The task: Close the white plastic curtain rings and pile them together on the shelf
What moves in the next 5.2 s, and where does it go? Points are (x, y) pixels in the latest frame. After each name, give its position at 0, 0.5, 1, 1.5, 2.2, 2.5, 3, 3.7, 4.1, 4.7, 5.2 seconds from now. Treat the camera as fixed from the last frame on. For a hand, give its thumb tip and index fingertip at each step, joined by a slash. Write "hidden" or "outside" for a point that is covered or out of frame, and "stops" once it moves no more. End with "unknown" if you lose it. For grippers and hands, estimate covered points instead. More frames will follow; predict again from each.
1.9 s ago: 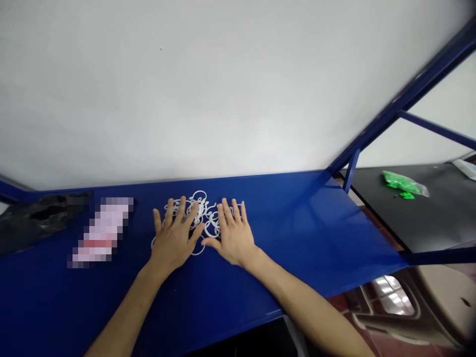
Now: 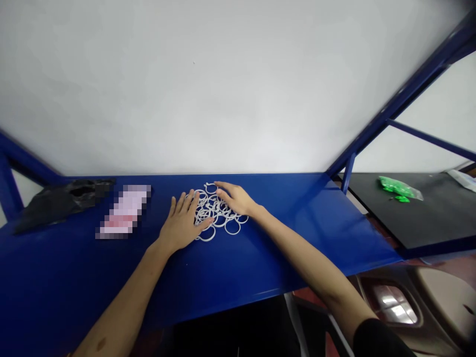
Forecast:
white plastic curtain ring: hidden (240, 216) (244, 210) (243, 209) (250, 210) (268, 204) stops
white plastic curtain ring: hidden hidden hidden hidden hidden hidden (247, 220) (245, 222) (247, 215) (271, 205) (270, 205)
white plastic curtain ring: hidden hidden hidden hidden (241, 208) (241, 208) (241, 208) (241, 208) (241, 208) (250, 210) (255, 211)
left hand: (211, 217)/(199, 193) (221, 220)/(220, 208) (226, 227)/(225, 212) (240, 204)/(241, 202) (238, 210)/(241, 206) (237, 223)/(232, 220) (250, 223)/(248, 226) (244, 214)/(245, 217) (242, 213)/(246, 209) (244, 215)/(248, 216) (244, 211)/(244, 210)
right hand: (215, 190)/(212, 182) (246, 216)/(244, 210) (250, 220)/(249, 219) (251, 212)/(251, 202) (256, 206)/(251, 207) (268, 199)/(266, 194) (250, 212)/(249, 220) (249, 220)/(249, 222) (252, 212)/(247, 212) (263, 200)/(260, 198) (258, 203)/(255, 203)

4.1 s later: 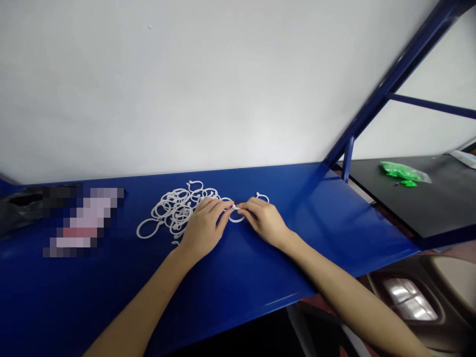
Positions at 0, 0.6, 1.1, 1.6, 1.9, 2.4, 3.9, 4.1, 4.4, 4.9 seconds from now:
white plastic curtain ring: (237, 214) (264, 201) stops
white plastic curtain ring: (227, 204) (238, 207) (243, 207) (231, 213) (232, 219) (263, 199) (255, 202) stops
left hand: (229, 211)/(234, 206) (232, 214)/(237, 214) (231, 209)/(231, 208) (227, 206)/(234, 204) (228, 213)/(236, 207) (227, 213)/(228, 211) (232, 218)/(230, 224) (231, 220)/(230, 227) (230, 219)/(235, 222) (233, 216)/(234, 202)
right hand: (240, 210)/(236, 210) (254, 195)/(251, 193) (246, 198)/(244, 198) (237, 213)/(232, 210) (238, 218)/(232, 220) (263, 192)/(262, 189) (240, 220)/(237, 224) (240, 219)/(235, 225) (240, 221)/(235, 227) (241, 210)/(236, 211)

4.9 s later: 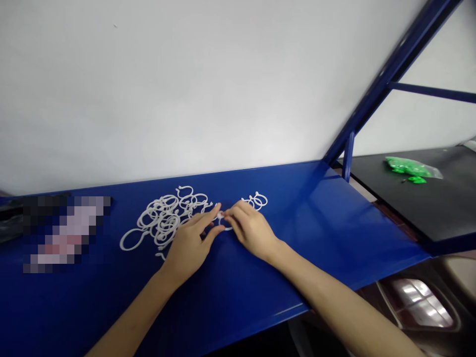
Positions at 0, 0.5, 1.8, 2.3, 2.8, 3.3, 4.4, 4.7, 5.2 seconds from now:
white plastic curtain ring: (225, 222) (236, 203) stops
white plastic curtain ring: (213, 213) (215, 213) (221, 232) (255, 196) hidden hidden hidden hidden hidden
white plastic curtain ring: hidden hidden hidden hidden hidden (204, 218) (221, 224) (223, 221) (223, 214)
white plastic curtain ring: hidden hidden hidden hidden hidden (196, 208) (209, 215) stops
white plastic curtain ring: hidden hidden hidden hidden hidden (203, 208) (217, 217) (219, 215) (217, 213)
left hand: (220, 223)/(222, 208) (214, 222)/(218, 222) (215, 224)/(224, 221) (206, 217)/(206, 207) (205, 217)/(203, 215) (194, 203)/(194, 204) (208, 212)/(209, 212) (206, 211)/(207, 210) (199, 209)/(201, 209)
right hand: (229, 217)/(224, 218) (247, 193)/(245, 191) (226, 230)/(221, 228) (250, 193)/(247, 189) (238, 202)/(234, 198) (229, 215)/(224, 208) (224, 221)/(220, 211) (224, 219)/(222, 208) (228, 213)/(224, 207)

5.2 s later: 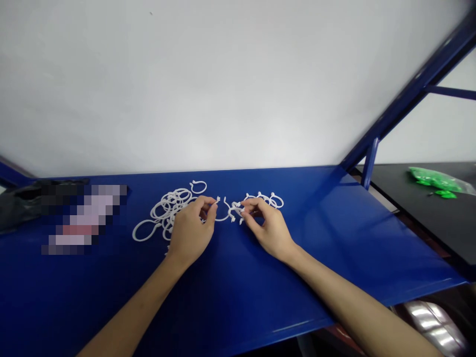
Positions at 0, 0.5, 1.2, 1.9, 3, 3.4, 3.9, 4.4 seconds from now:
white plastic curtain ring: (239, 213) (236, 231) (240, 228) (232, 219) (268, 200) hidden hidden hidden
white plastic curtain ring: (221, 210) (223, 206) (219, 211) hidden (223, 214) (231, 206) (236, 216) (246, 229)
white plastic curtain ring: (234, 211) (221, 222) (221, 222) hidden hidden (226, 206) (229, 219) (232, 231)
left hand: (215, 205)/(216, 206) (216, 202)/(216, 202) (205, 205)/(214, 194) (230, 211)/(234, 207) (226, 220)/(227, 221) (228, 213)/(231, 214) (234, 223)/(234, 208) (225, 219)/(230, 214)
right hand: (244, 212)/(241, 206) (238, 222)/(227, 219) (240, 216)/(238, 216) (243, 221)/(231, 214) (268, 193)/(262, 192) (255, 202)/(251, 200) (242, 215)/(237, 212) (242, 219)/(241, 223)

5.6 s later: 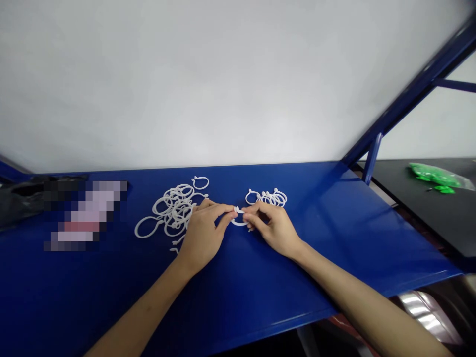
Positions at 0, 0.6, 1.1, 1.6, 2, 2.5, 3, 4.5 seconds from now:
white plastic curtain ring: (239, 217) (243, 221) (271, 196) hidden hidden hidden hidden hidden
white plastic curtain ring: hidden hidden (226, 226) (235, 214) (237, 220) (267, 194) hidden hidden
white plastic curtain ring: hidden hidden hidden hidden hidden hidden (216, 217) (248, 215)
white plastic curtain ring: hidden hidden hidden hidden hidden hidden (213, 210) (221, 205)
left hand: (234, 211)/(236, 213) (237, 217)/(240, 220) (227, 214)/(228, 217) (228, 207)/(225, 212) (232, 213)/(233, 218) (206, 218)/(220, 214) (215, 206)/(216, 205) (216, 202)/(216, 200)
right hand: (245, 214)/(243, 217) (250, 216)/(243, 220) (272, 188)/(271, 189) (244, 214)/(241, 207) (245, 221)/(240, 224) (266, 188)/(261, 186) (256, 198)/(251, 195) (256, 210)/(241, 209)

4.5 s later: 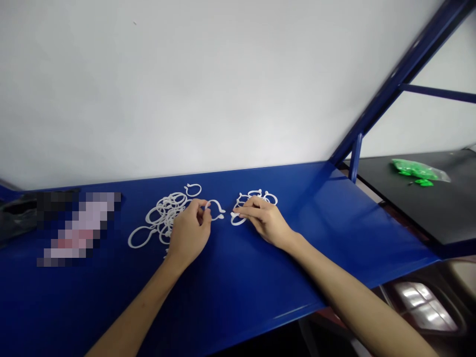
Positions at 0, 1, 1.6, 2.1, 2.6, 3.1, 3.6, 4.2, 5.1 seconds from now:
white plastic curtain ring: (213, 210) (228, 225) (229, 227) (256, 196) (269, 197) hidden hidden hidden hidden
white plastic curtain ring: hidden hidden hidden hidden hidden (213, 209) (228, 222) (250, 198) (248, 189)
left hand: (208, 208)/(208, 206) (227, 222)/(231, 224) (226, 216)/(228, 220) (214, 210)/(215, 201) (198, 213)/(199, 206) (208, 211)/(215, 204) (226, 215)/(223, 217) (194, 212)/(204, 201) (194, 214)/(195, 212)
right hand: (245, 214)/(231, 213) (243, 208)/(241, 200) (236, 225)/(231, 229) (256, 196)/(251, 194) (273, 188)/(270, 191) (235, 219)/(229, 203) (236, 221)/(231, 222) (252, 197)/(245, 195) (253, 194)/(249, 195)

